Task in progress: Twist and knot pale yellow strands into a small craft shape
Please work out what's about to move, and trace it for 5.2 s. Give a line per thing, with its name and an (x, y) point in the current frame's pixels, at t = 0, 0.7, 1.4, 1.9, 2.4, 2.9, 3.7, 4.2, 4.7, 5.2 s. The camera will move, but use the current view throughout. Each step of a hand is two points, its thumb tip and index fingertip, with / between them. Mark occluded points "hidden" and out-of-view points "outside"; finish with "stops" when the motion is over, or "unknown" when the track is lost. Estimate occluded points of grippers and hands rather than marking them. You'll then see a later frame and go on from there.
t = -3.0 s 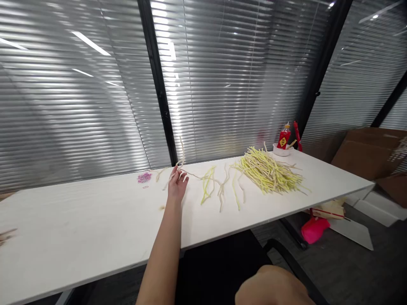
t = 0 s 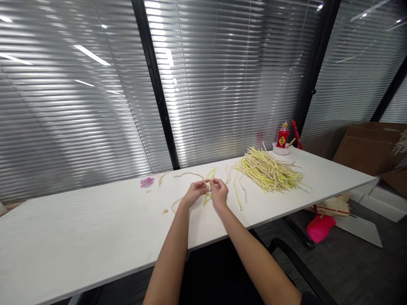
beige strand being shaped: (196, 175) (195, 176) (186, 173) (184, 172) (186, 178) hidden hidden hidden hidden hidden
long beige strand: (228, 176) (228, 176) (228, 176) (228, 176) (228, 176) (225, 182) (220, 180) (229, 181) stops
left hand: (210, 190)/(210, 187) (208, 186)/(207, 175) (196, 179)/(189, 173) (196, 179)/(189, 174) (192, 185)/(189, 179) (205, 187)/(205, 181) (210, 183)/(210, 183) (209, 183)/(207, 183) (212, 185)/(209, 187) (212, 188)/(211, 189)
right hand: (212, 181)/(211, 181) (214, 182)/(217, 184) (199, 189)/(202, 192) (199, 190)/(202, 192) (212, 181)/(212, 178) (227, 186)/(223, 186) (218, 181)/(214, 179) (212, 185)/(209, 184) (215, 184)/(211, 184) (216, 183)/(212, 182)

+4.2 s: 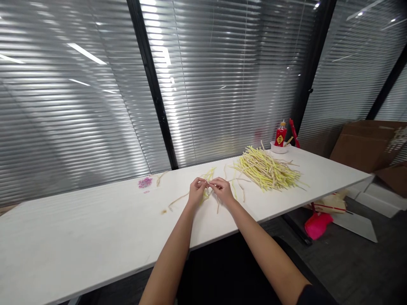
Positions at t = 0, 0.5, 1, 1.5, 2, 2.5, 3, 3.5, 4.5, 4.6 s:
long beige strand: (227, 180) (227, 181) (227, 180) (225, 181) (220, 181) (213, 180) (213, 179) (205, 177) (202, 178) (202, 179)
left hand: (208, 182)/(206, 183) (210, 184)/(208, 187) (210, 188)/(210, 188) (211, 190)/(210, 193) (209, 192)/(210, 193) (205, 182)/(204, 185) (202, 183)/(203, 184) (190, 183)/(188, 180) (196, 187)/(196, 188) (196, 188)/(196, 189)
right hand: (211, 184)/(208, 183) (214, 183)/(210, 183) (215, 183)/(211, 182) (213, 184)/(210, 184) (214, 184)/(211, 183) (212, 183)/(209, 182) (224, 180)/(220, 172) (219, 185)/(220, 182) (223, 180)/(222, 181) (224, 179)/(223, 179)

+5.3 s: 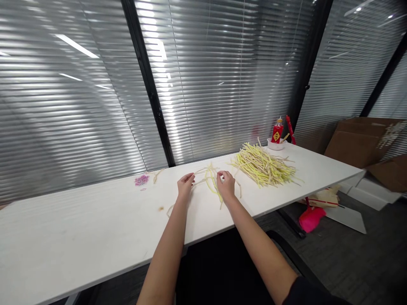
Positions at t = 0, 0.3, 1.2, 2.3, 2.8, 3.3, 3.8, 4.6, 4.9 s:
beige strand being shaped: (193, 175) (190, 178) (188, 172) (195, 164) (193, 170) (191, 169) (201, 162) (205, 167) (206, 166)
left hand: (195, 175)/(193, 174) (190, 175)/(189, 174) (195, 176)/(193, 174) (174, 169)/(183, 169) (177, 176)/(179, 174) (173, 176)/(173, 174) (198, 178)/(196, 172) (209, 186)/(212, 183) (210, 187)/(213, 184)
right hand: (219, 176)/(217, 175) (213, 179)/(211, 178) (207, 188)/(201, 187) (216, 179)/(211, 179) (213, 179)/(209, 178) (208, 183)/(207, 181) (213, 178)/(213, 173) (210, 180)/(209, 177) (208, 182)/(208, 178)

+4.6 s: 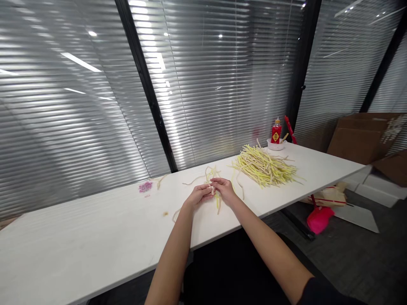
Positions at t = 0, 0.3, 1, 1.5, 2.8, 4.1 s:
beige strand being shaped: (207, 170) (208, 170) (210, 170) (211, 181) (215, 187) (215, 186)
left hand: (212, 189)/(215, 186) (213, 190)/(216, 188) (213, 193)/(214, 190) (213, 199)/(215, 197) (214, 186)/(216, 191) (214, 186)/(215, 191)

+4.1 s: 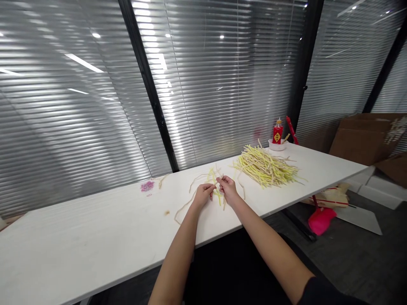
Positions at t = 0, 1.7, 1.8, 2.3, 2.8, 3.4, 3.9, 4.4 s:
beige strand being shaped: (216, 186) (218, 186) (218, 186) (216, 181) (208, 182) (208, 183) stops
right hand: (218, 179)/(221, 181) (221, 176)/(221, 177) (221, 175)/(221, 176) (222, 176)/(222, 177) (213, 184)/(212, 184) (211, 185)/(211, 186) (209, 189)/(208, 188) (209, 189)/(209, 188)

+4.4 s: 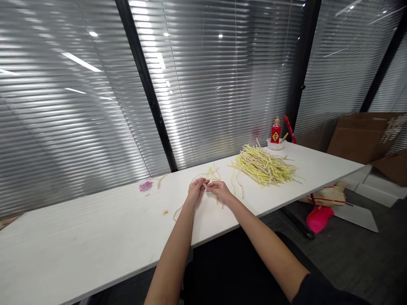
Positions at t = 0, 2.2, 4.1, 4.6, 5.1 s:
beige strand being shaped: (205, 186) (164, 196) stops
long beige strand: (198, 175) (195, 164) (186, 182) (200, 171) (200, 172)
left hand: (202, 179)/(205, 180) (179, 179)/(179, 177) (194, 177)/(192, 181) (198, 179)/(196, 182) (197, 179)/(196, 181)
right hand: (207, 189)/(207, 187) (236, 209)/(227, 201) (191, 202)/(189, 203) (212, 171)/(209, 171) (222, 168)/(214, 174)

